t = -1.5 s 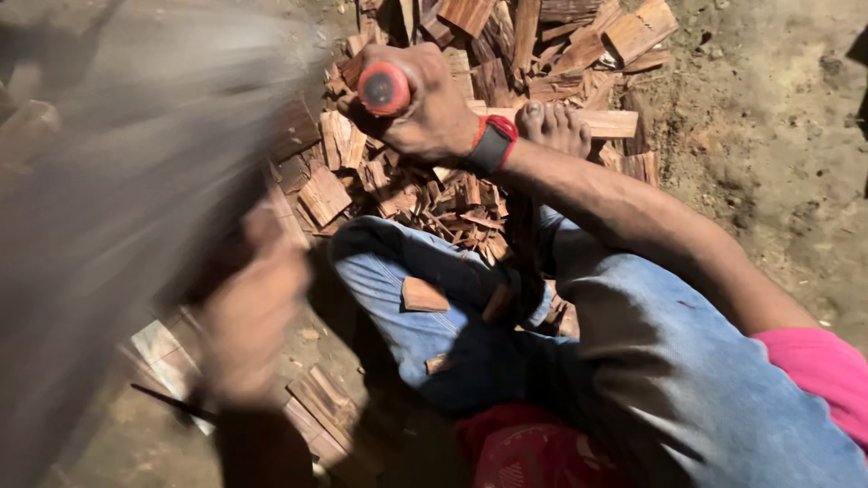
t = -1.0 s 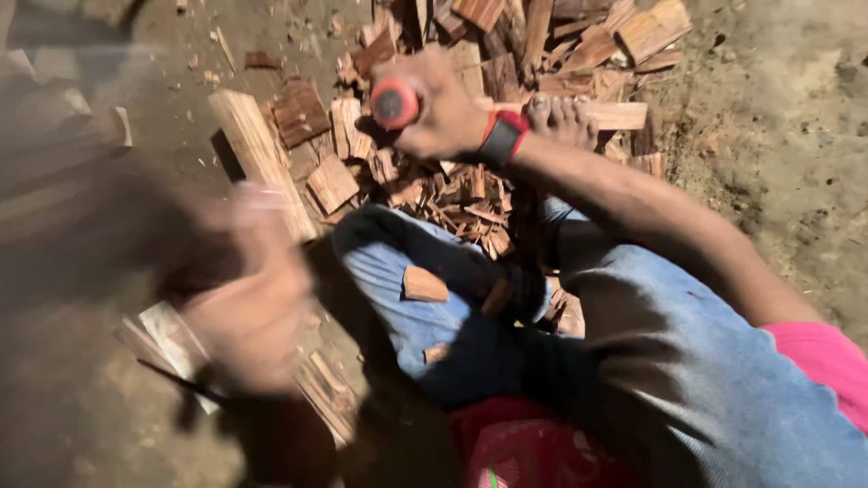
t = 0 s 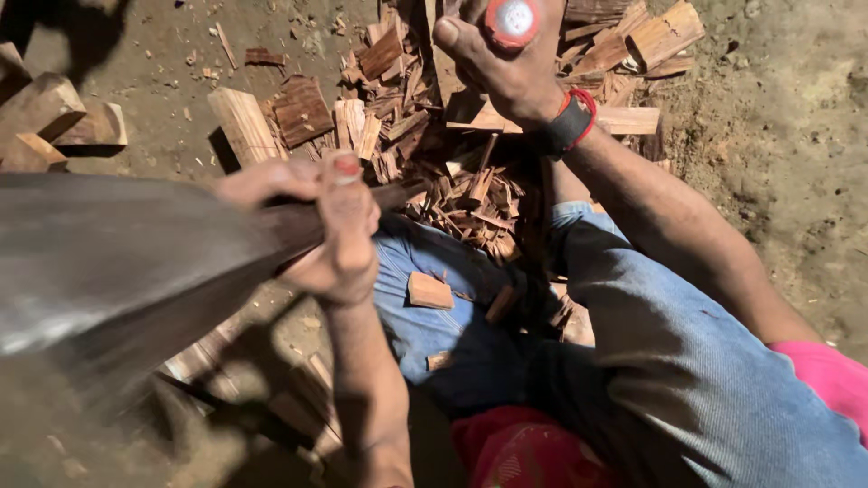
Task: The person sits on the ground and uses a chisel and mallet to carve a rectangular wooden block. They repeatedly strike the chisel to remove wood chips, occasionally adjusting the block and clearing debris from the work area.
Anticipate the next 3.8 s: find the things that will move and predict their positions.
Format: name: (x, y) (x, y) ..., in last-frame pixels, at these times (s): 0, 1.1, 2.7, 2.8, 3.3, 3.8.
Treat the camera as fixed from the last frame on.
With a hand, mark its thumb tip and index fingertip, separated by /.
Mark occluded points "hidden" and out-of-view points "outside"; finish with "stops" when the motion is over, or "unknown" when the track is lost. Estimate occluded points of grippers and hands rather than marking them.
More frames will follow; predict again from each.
steel adze with wooden handle: (136, 258) (251, 294) (304, 121) (274, 148) (341, 138) (338, 169)
chisel with orange handle: (513, 20) (495, 38) (440, 96) (437, 93) (448, 100) (448, 107)
left hand: (342, 180)/(306, 182) (361, 189)/(335, 202) (373, 206)/(359, 201) (363, 212)/(348, 207) (386, 203)/(373, 193) (358, 202)/(358, 178)
right hand: (445, 28)/(463, 45) (459, 32)/(455, 58) (407, 118)/(428, 96) (404, 115)/(428, 96) (410, 119)/(425, 99) (418, 133)/(420, 102)

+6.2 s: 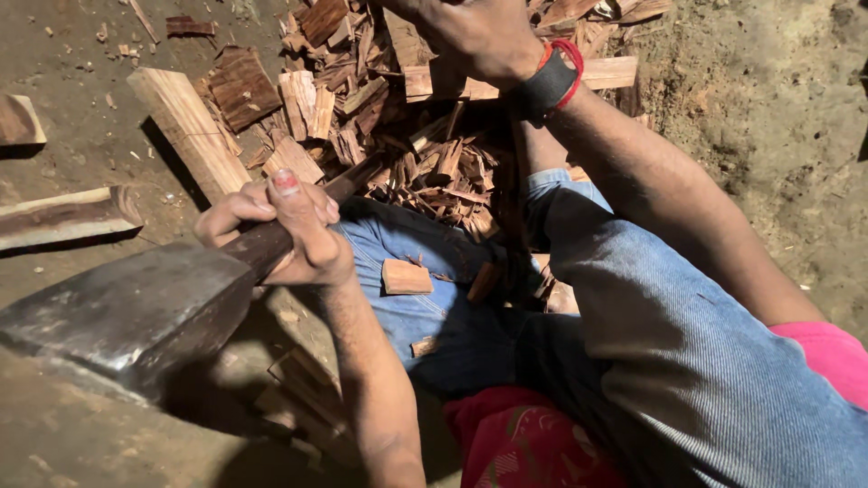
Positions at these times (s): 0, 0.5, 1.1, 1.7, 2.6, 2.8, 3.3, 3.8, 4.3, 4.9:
steel adze with wooden handle: (142, 319) (138, 331) (160, 305) (258, 258) (366, 108) (202, 134) (42, 281) (159, 249) (147, 263) (155, 79)
chisel with orange handle: hidden hidden (477, 8) (438, 46) (449, 93) (438, 158) (451, 164) (505, 11) (464, 77) (448, 77)
left hand: (281, 180)/(257, 205) (271, 187)/(252, 215) (299, 181)/(265, 196) (171, 390)/(123, 349) (378, 192)/(371, 168) (362, 200)/(338, 198) (277, 180)/(227, 198) (307, 149)/(282, 168) (317, 154)/(272, 157) (384, 157)/(344, 108)
right hand: (415, 11)/outside (442, 20)/(423, 11) (431, 18)/(424, 4) (376, 65)/(425, 61) (401, 103)/(397, 79) (424, 155)/(431, 132) (437, 188)/(448, 166) (433, 41)/(459, 41) (414, 87)/(448, 84) (409, 100)/(435, 80)

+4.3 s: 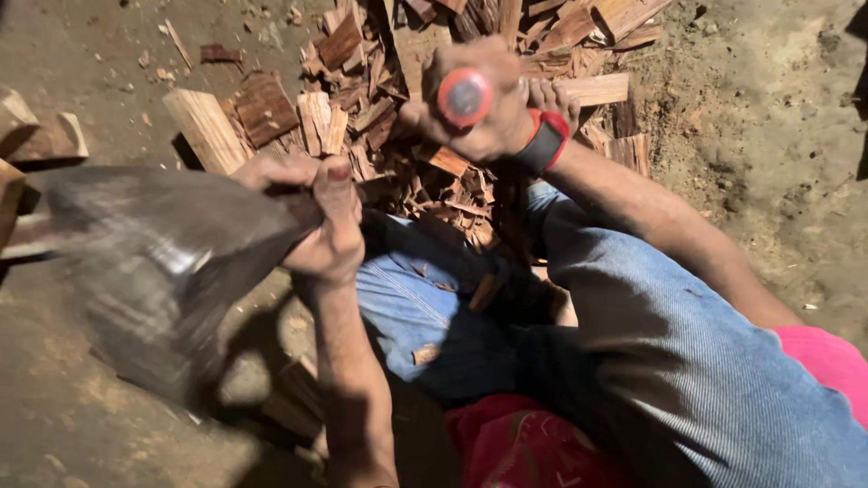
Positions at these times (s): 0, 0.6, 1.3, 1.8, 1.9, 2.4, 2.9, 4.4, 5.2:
steel adze with wooden handle: (170, 258) (186, 96) (107, 137) (326, 145) (233, 181) (265, 144) (355, 159) (235, 262) (191, 273)
chisel with orange handle: (464, 98) (452, 98) (469, 93) (456, 116) (436, 116) (477, 109) (429, 117) (583, 11) outside
left hand: (325, 164)/(285, 167) (382, 166)/(348, 123) (313, 217)/(265, 207) (394, 213)/(372, 198) (383, 213)/(370, 198) (365, 206)/(351, 203) (387, 204)/(362, 201) (347, 157)/(322, 166) (315, 174)/(290, 181)
right hand: (418, 106)/(450, 104) (416, 119)/(441, 100) (424, 111)/(461, 105) (418, 138)/(405, 98) (417, 144)/(409, 106) (424, 120)/(453, 118) (382, 130)/(382, 97) (477, 71)/(477, 69) (464, 47)/(475, 16)

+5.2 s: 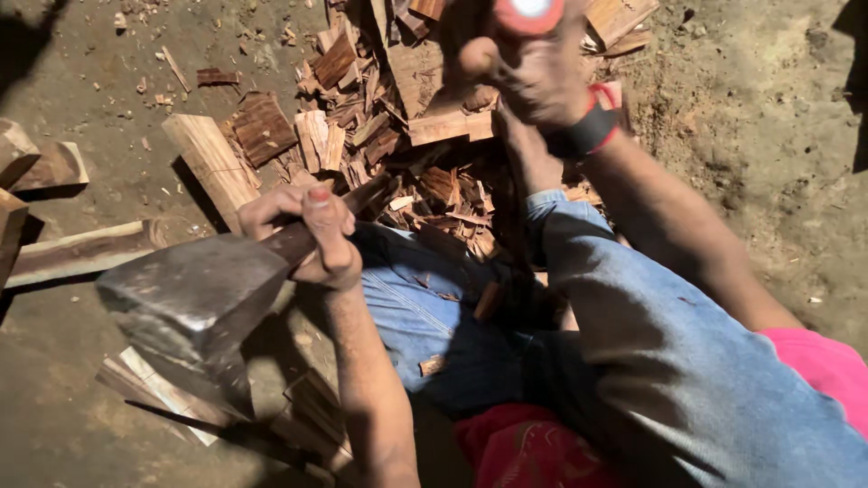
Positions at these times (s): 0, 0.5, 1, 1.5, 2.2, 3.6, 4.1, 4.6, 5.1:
steel adze with wooden handle: (197, 298) (193, 309) (215, 293) (77, 449) (18, 351) (271, 326) (84, 121) (9, 334) (212, 326)
chisel with orange handle: (529, 9) (509, 21) (494, 34) (476, 71) (440, 86) (508, 45) (428, 114) (482, 69) (484, 58)
left hand: (315, 193)/(291, 200) (312, 196)/(289, 207) (328, 196)/(304, 201) (284, 308)/(231, 273) (309, 287)/(266, 233) (367, 222)/(328, 222) (236, 405)/(216, 371) (283, 301)/(255, 287) (309, 216)/(276, 233)
right hand: (458, 62)/(467, 31) (438, 27)/(471, 27) (413, 61)/(439, 53) (422, 93)/(446, 85) (388, 98)/(421, 88) (445, 55)/(466, 72) (378, 121)/(408, 119) (417, 65)/(445, 69) (419, 66)/(460, 76)

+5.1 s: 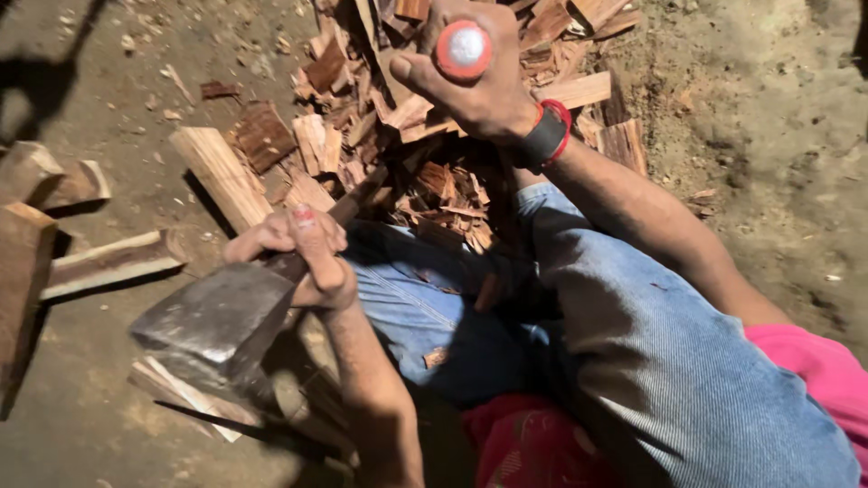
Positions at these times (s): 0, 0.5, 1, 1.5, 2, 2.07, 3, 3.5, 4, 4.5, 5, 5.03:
steel adze with wooden handle: (217, 325) (212, 348) (220, 344) (218, 253) (283, 361) (80, 422) (289, 170) (75, 350) (180, 288) (167, 306) (15, 391) (173, 290)
chisel with orange handle: (462, 50) (425, 62) (447, 55) (432, 87) (410, 98) (405, 91) (392, 94) (519, 35) (459, 72) (439, 72) (407, 100) (405, 101)
left hand: (305, 216)/(274, 234) (289, 237)/(266, 262) (294, 228)/(272, 253) (179, 418)/(89, 398) (306, 328)/(238, 258) (257, 429)/(178, 361) (339, 231)/(327, 196) (239, 217)/(212, 235) (302, 214)/(265, 226) (282, 217)/(254, 233) (276, 258)/(264, 235) (307, 230)/(292, 211)
right hand: (402, 64)/(445, 70) (376, 80)/(416, 76) (386, 80)/(424, 74) (383, 108)/(419, 100) (383, 117)/(411, 106) (376, 116)/(407, 105) (375, 111)/(386, 91) (460, 35)/(480, 55) (404, 75)/(433, 82) (380, 87)/(412, 86) (374, 119)/(398, 109) (377, 122)/(397, 111)

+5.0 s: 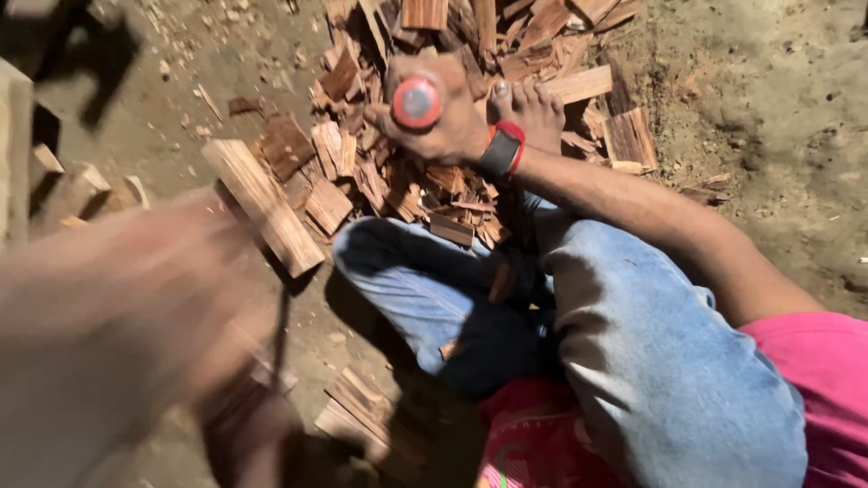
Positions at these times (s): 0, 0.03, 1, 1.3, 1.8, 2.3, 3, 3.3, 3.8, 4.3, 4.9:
steel adze with wooden handle: (68, 366) (203, 281) (149, 323) (105, 405) (381, 169) (107, 307) (204, 282) (200, 269) (240, 292) (255, 295) (353, 35)
chisel with orange handle: (416, 103) (415, 105) (510, 38) (490, 57) (433, 120) (481, 70) outside stops
rectangular wooden block: (522, 98) (522, 98) (522, 98) (522, 98) (522, 98) (522, 98) (511, 85) (510, 84) (503, 76) (523, 93) (519, 96)
reddish wood chip: hidden hidden hidden hidden hidden hidden (384, 111) (384, 111) (323, 134) (279, 101) (279, 101)
left hand: (295, 250)/(284, 230) (323, 224)/(309, 208) (303, 249)/(285, 242) (259, 292)/(232, 287) (356, 210)/(339, 193) (257, 178)/(175, 170) (297, 196)/(277, 210) (306, 184)/(298, 204) (333, 188)/(325, 211) (389, 193)/(375, 200) (399, 198)/(408, 207)
right hand: (385, 120)/(406, 110) (387, 123)/(406, 112) (444, 52)/(465, 66) (428, 65)/(455, 77) (394, 133)/(399, 88) unknown

